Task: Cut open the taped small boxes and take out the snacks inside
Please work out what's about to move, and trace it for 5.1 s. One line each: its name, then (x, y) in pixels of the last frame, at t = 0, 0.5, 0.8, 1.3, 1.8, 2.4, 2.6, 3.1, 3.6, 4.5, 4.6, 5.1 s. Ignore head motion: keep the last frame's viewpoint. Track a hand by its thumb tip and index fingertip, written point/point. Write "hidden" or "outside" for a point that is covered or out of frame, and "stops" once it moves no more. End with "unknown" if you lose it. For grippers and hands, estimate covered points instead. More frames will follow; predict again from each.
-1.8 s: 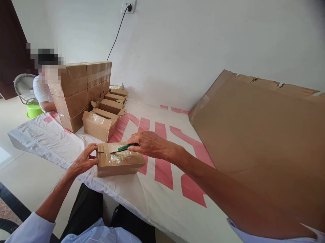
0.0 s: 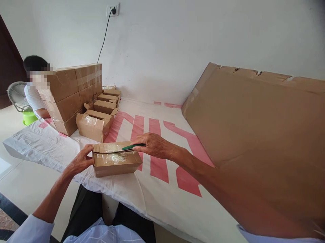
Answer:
green-handled knife: (131, 146) (173, 141) (169, 171) (170, 179) stops
small taped cardboard box: (117, 159) (115, 157) (116, 159) (115, 164) (115, 167) (115, 170) (116, 172) (114, 170) (112, 167) (120, 175) stops
red and clear rice cracker bag: hidden hidden (115, 160) (115, 160) (115, 160) (116, 165) (115, 168) (114, 164) (113, 161) (113, 159) (114, 157) (116, 145)
left hand: (98, 162)/(102, 152) (98, 161)/(101, 144) (102, 167)/(102, 145) (109, 165)/(103, 146) (103, 162)/(105, 152) (106, 165)/(106, 154) (106, 169)/(106, 155) (107, 163)/(105, 153) (103, 153)/(105, 150) (93, 153)/(97, 151) (92, 152)/(97, 154) unknown
right hand: (134, 147)/(128, 150) (176, 144)/(172, 144) (170, 172)/(170, 169) (129, 180)/(126, 172) (124, 170)/(123, 161) (135, 169)/(130, 168) (132, 171)/(128, 165) (131, 168)/(134, 171) (130, 160)/(129, 163) (132, 149)/(131, 154) (131, 143)/(132, 149) (129, 115)/(134, 125)

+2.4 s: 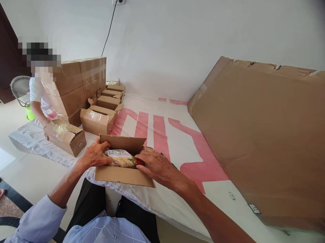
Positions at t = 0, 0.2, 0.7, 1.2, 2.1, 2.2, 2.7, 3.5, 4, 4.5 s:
small taped cardboard box: (122, 163) (123, 165) (122, 163) (120, 160) (131, 167) (131, 167) (131, 167) (127, 163) (127, 159) (127, 159)
red and clear rice cracker bag: (122, 159) (120, 161) (120, 158) (119, 154) (121, 152) (122, 150) (126, 137) (107, 118) (105, 112) (108, 119)
left hand: (110, 159)/(110, 148) (111, 163)/(110, 150) (111, 157)/(109, 147) (107, 148)/(109, 145) (98, 147)/(102, 145) (97, 146)/(101, 148) unknown
right hand: (139, 163)/(135, 162) (136, 166)/(132, 160) (136, 162)/(139, 166) (135, 155)/(133, 158) (137, 144)/(136, 148) (137, 137)/(138, 144) (138, 108)/(141, 119) (129, 155)/(127, 146) (118, 128)/(115, 125) (118, 127)/(117, 125)

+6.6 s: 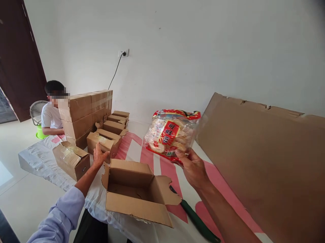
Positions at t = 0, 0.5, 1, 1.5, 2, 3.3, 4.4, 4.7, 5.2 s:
small taped cardboard box: (135, 191) (135, 191) (135, 191) (135, 191) (135, 191) (105, 142) (116, 148) stops
red and clear rice cracker bag: (171, 135) (200, 159) (196, 159) (196, 158) (179, 158) hidden hidden hidden hidden
small taped cardboard box: (71, 160) (71, 160) (71, 160) (71, 160) (71, 160) (71, 160) (77, 162) (107, 177) (117, 187)
opened cardboard box with tape: (103, 142) (106, 141) (110, 136) (114, 132) (115, 129) stops
left hand: (110, 153)/(99, 143) (111, 155)/(97, 145) (114, 149)/(100, 141) (119, 142)/(105, 136) (118, 143)/(115, 140) (94, 147)/(96, 147) (65, 155)/(61, 156) (92, 176)/(89, 170) (95, 178)/(100, 178)
right hand: (175, 150)/(174, 147) (197, 175)/(198, 173) (195, 176)/(195, 175) (195, 173)/(197, 173) (185, 171)/(185, 169) (117, 138)/(116, 135) (171, 209)/(169, 204) (143, 191)/(139, 180) (140, 207)/(139, 189)

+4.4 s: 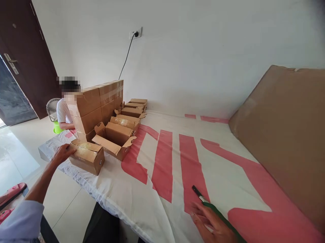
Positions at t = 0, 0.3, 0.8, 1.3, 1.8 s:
green-handled knife: (216, 212) (216, 212) (216, 212) (213, 208) (222, 198)
small taped cardboard box: (87, 156) (116, 172) (127, 184) (127, 180) (130, 185)
left hand: (75, 150)/(71, 151) (100, 171)/(97, 164) (103, 173)/(108, 173) (108, 168)/(109, 167) (109, 172)/(114, 171)
right hand: (191, 212)/(189, 205) (156, 189)/(152, 177) (151, 206)/(152, 187) (212, 216)/(210, 210) (222, 207)/(219, 213)

